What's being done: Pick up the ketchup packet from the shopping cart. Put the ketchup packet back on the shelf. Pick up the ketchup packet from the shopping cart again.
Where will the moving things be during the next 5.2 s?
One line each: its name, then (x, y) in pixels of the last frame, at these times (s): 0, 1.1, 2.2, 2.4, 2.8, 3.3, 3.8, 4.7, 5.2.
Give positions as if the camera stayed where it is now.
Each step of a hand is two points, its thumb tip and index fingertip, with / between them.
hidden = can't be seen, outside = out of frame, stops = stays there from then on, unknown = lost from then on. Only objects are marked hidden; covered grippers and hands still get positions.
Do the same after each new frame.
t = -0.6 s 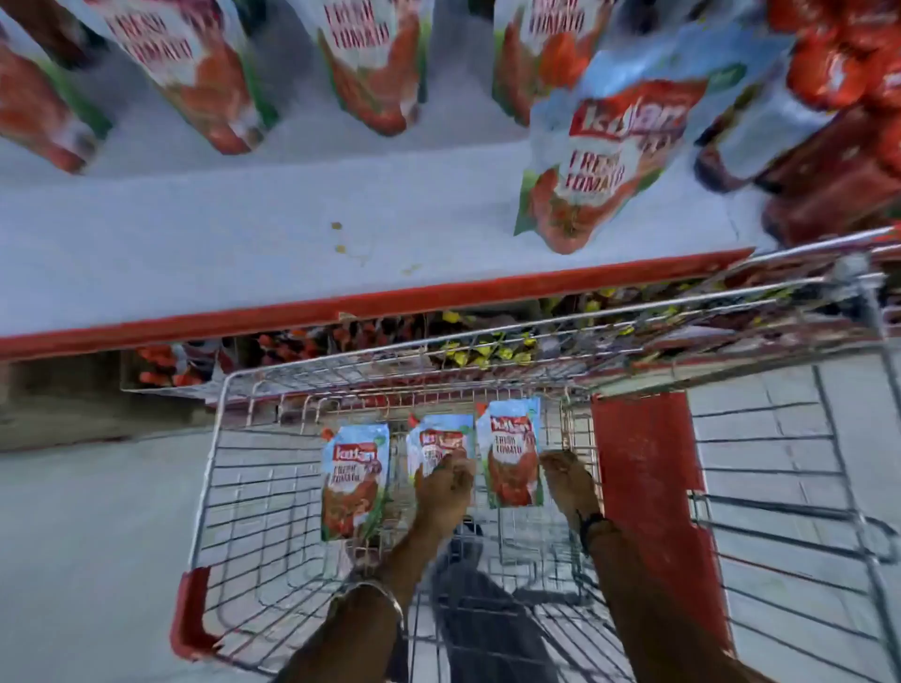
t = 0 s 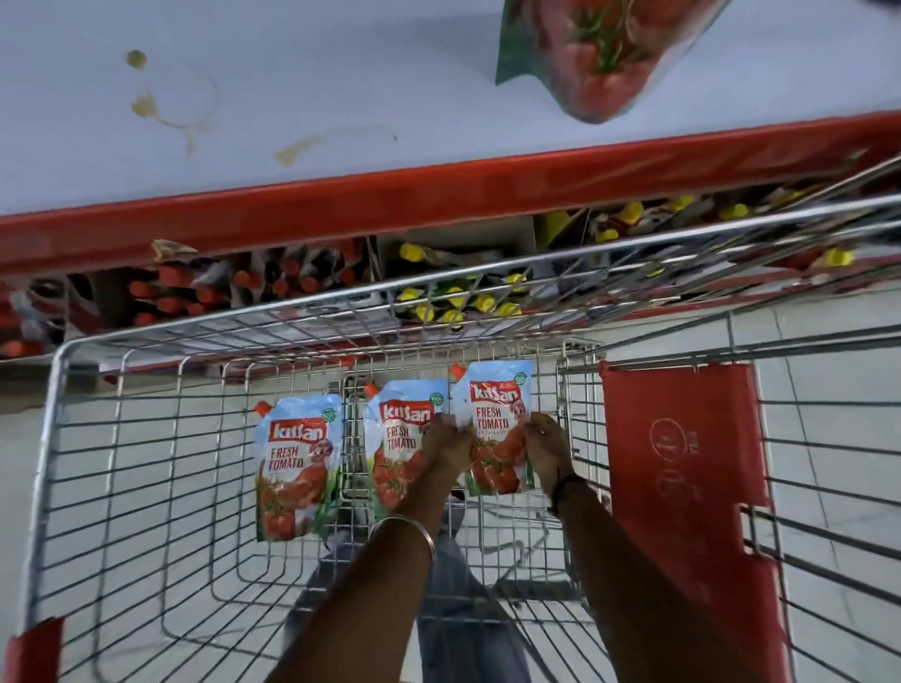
Kissan ketchup pouch: (496, 427) (266, 416) outside outside stops
Kissan ketchup pouch: (401, 441) (401, 441) (401, 441) (401, 441) (401, 441) (407, 444) (385, 458) hidden outside

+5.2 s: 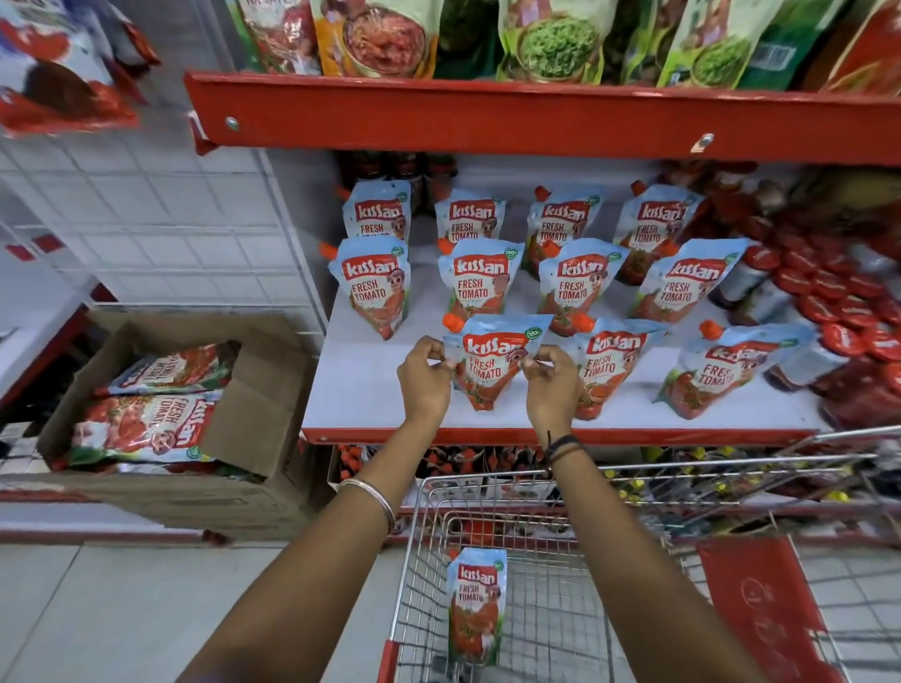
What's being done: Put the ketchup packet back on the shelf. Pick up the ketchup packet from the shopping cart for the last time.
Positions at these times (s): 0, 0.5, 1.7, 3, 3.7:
Kissan ketchup pouch: (476, 606) (476, 606) (477, 599) (412, 470) (365, 370)
left hand: (442, 368)/(447, 359) (444, 371)/(444, 361) (482, 607)/(464, 600) (375, 476)/(367, 481) (334, 370)/(320, 376)
right hand: (533, 362)/(530, 355) (525, 371)/(525, 360) (488, 607)/(482, 605) (459, 465)/(450, 458) (408, 370)/(401, 364)

